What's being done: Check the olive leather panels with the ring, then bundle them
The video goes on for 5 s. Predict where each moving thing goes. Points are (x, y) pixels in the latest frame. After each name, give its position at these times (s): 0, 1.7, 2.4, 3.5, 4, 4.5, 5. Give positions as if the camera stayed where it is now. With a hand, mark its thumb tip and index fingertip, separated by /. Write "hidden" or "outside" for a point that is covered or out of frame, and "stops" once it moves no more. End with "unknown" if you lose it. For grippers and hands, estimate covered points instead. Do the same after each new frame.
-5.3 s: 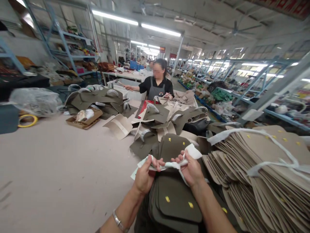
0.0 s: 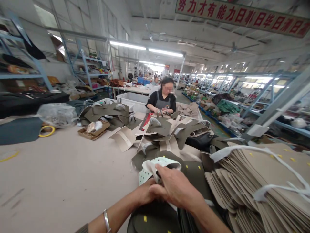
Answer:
mint polka-dot fabric strip: (155, 168) (177, 204) (175, 201) (163, 194) (161, 192) (161, 193) (162, 196)
left hand: (168, 189)/(166, 196) (165, 187)/(165, 189) (166, 188)/(165, 193) (159, 209)/(154, 212) (157, 203)/(156, 199) (161, 198)/(157, 213) outside
right hand: (154, 184)/(155, 173) (163, 183)/(161, 181) (163, 179)/(163, 181) (170, 174)/(169, 176) (170, 183)/(165, 177) (149, 167)/(154, 165) (159, 164)/(160, 165)

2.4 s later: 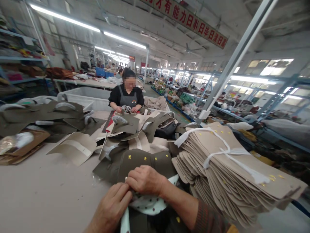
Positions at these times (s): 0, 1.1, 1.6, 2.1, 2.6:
mint polka-dot fabric strip: (143, 204) (131, 200) (127, 201) (127, 202) (129, 204)
left hand: (130, 197)/(131, 201) (126, 221)/(120, 228) (123, 216)/(122, 211) (124, 211)/(122, 229) outside
right hand: (130, 185)/(130, 186) (139, 174)/(138, 177) (138, 185)/(131, 182) (111, 177)/(119, 171) (125, 168)/(127, 168)

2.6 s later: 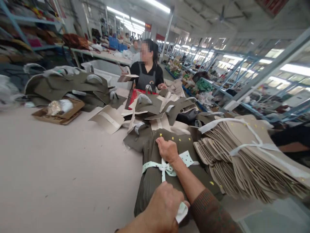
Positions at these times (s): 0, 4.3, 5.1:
large stack of olive leather panels: (157, 173) outside (309, 151)
mint polka-dot fabric strip: (164, 167) outside outside
white-banded bundle of olive leather panels: (194, 165) (194, 165) (192, 172)
left hand: (185, 208)/(179, 211) outside/(302, 118) (184, 170)/(179, 170)

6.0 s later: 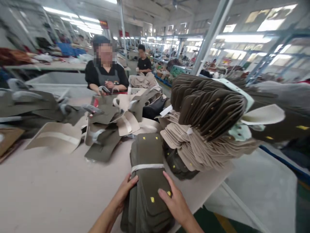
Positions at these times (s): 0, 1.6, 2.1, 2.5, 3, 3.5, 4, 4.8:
white-banded bundle of olive leather panels: (148, 178) (133, 193) (116, 206) (119, 198) (109, 214) stops
left hand: (137, 175)/(138, 171) (141, 200)/(132, 163) (134, 219)/(126, 172) (126, 214)/(124, 173) (116, 232)/(113, 187) (137, 227)/(137, 202) (140, 229)/(139, 218) (140, 226)/(140, 209)
right hand: (161, 189)/(163, 172) (184, 200)/(178, 190) unknown

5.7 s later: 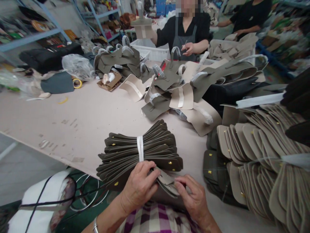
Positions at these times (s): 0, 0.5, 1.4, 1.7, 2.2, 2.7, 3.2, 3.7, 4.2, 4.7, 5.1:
left hand: (154, 179)/(159, 174) (152, 182)/(159, 177) (156, 185)/(163, 177) (152, 185)/(161, 177) (155, 186)/(161, 179) (154, 186)/(161, 179) (159, 185)/(164, 170) (157, 184)/(162, 171) (159, 183)/(163, 167) (156, 184)/(163, 172) (157, 182)/(163, 171)
right hand: (178, 183)/(175, 182) (183, 176)/(181, 174) (179, 178)/(174, 178) (175, 169)/(176, 163) (179, 170)/(183, 160) (171, 168)/(171, 155) (177, 169)/(175, 167) (176, 173)/(174, 172) (174, 166)/(171, 162) (174, 165)/(174, 155) (174, 168)/(171, 175)

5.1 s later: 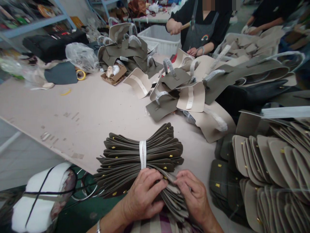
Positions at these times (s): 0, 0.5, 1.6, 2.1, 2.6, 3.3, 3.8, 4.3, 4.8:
left hand: (159, 195)/(167, 185) (161, 194)/(163, 185) (161, 194)/(164, 184) (163, 196)/(165, 182) (161, 196)/(166, 181) (164, 194)/(169, 177) (164, 193)/(169, 180) stops
right hand: (180, 182)/(175, 189) (177, 178)/(174, 167) (178, 179)/(176, 163) (178, 184)/(169, 178) (179, 183)/(174, 178) (180, 178)/(176, 166) (182, 177)/(182, 164) (179, 177)/(176, 166) (177, 170)/(173, 165)

